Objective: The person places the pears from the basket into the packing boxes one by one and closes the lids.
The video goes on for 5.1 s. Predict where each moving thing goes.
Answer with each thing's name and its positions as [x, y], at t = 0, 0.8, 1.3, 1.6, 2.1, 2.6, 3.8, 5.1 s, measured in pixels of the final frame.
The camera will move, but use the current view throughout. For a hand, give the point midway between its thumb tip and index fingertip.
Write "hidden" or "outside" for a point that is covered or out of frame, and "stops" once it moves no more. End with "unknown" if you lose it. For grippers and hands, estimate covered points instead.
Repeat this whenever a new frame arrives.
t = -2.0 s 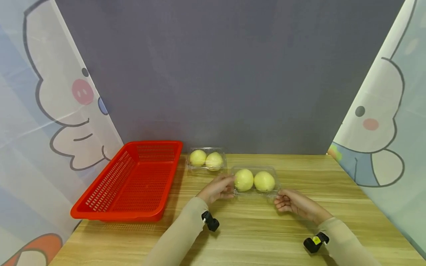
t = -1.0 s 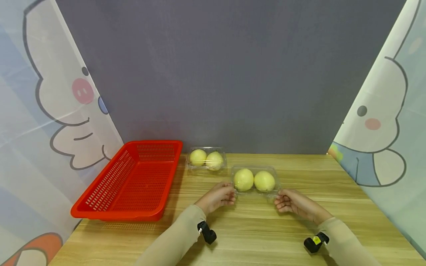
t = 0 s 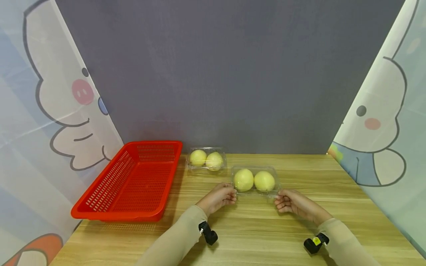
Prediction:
left hand: [236, 193] [236, 194] [236, 194] [237, 194] [236, 194] [234, 186] [246, 185] [245, 185]
right hand: [279, 200] [280, 199] [280, 200] [280, 200] [280, 200] [280, 200] [281, 199] [271, 190]

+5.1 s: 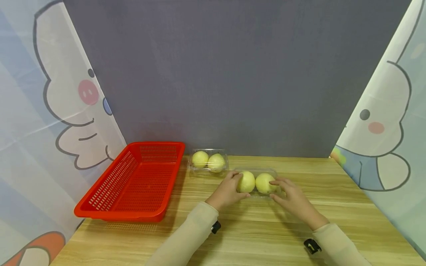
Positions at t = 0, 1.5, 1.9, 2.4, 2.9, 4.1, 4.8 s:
clear plastic box with two pears: [256, 183] [255, 179] [255, 176] [254, 174] [253, 171] [250, 163] [250, 161]
left hand: [247, 187] [247, 182] [247, 179] [247, 177] [246, 174] [244, 166] [243, 164]
right hand: [273, 193] [272, 186] [271, 183] [270, 181] [268, 176] [265, 169] [264, 166]

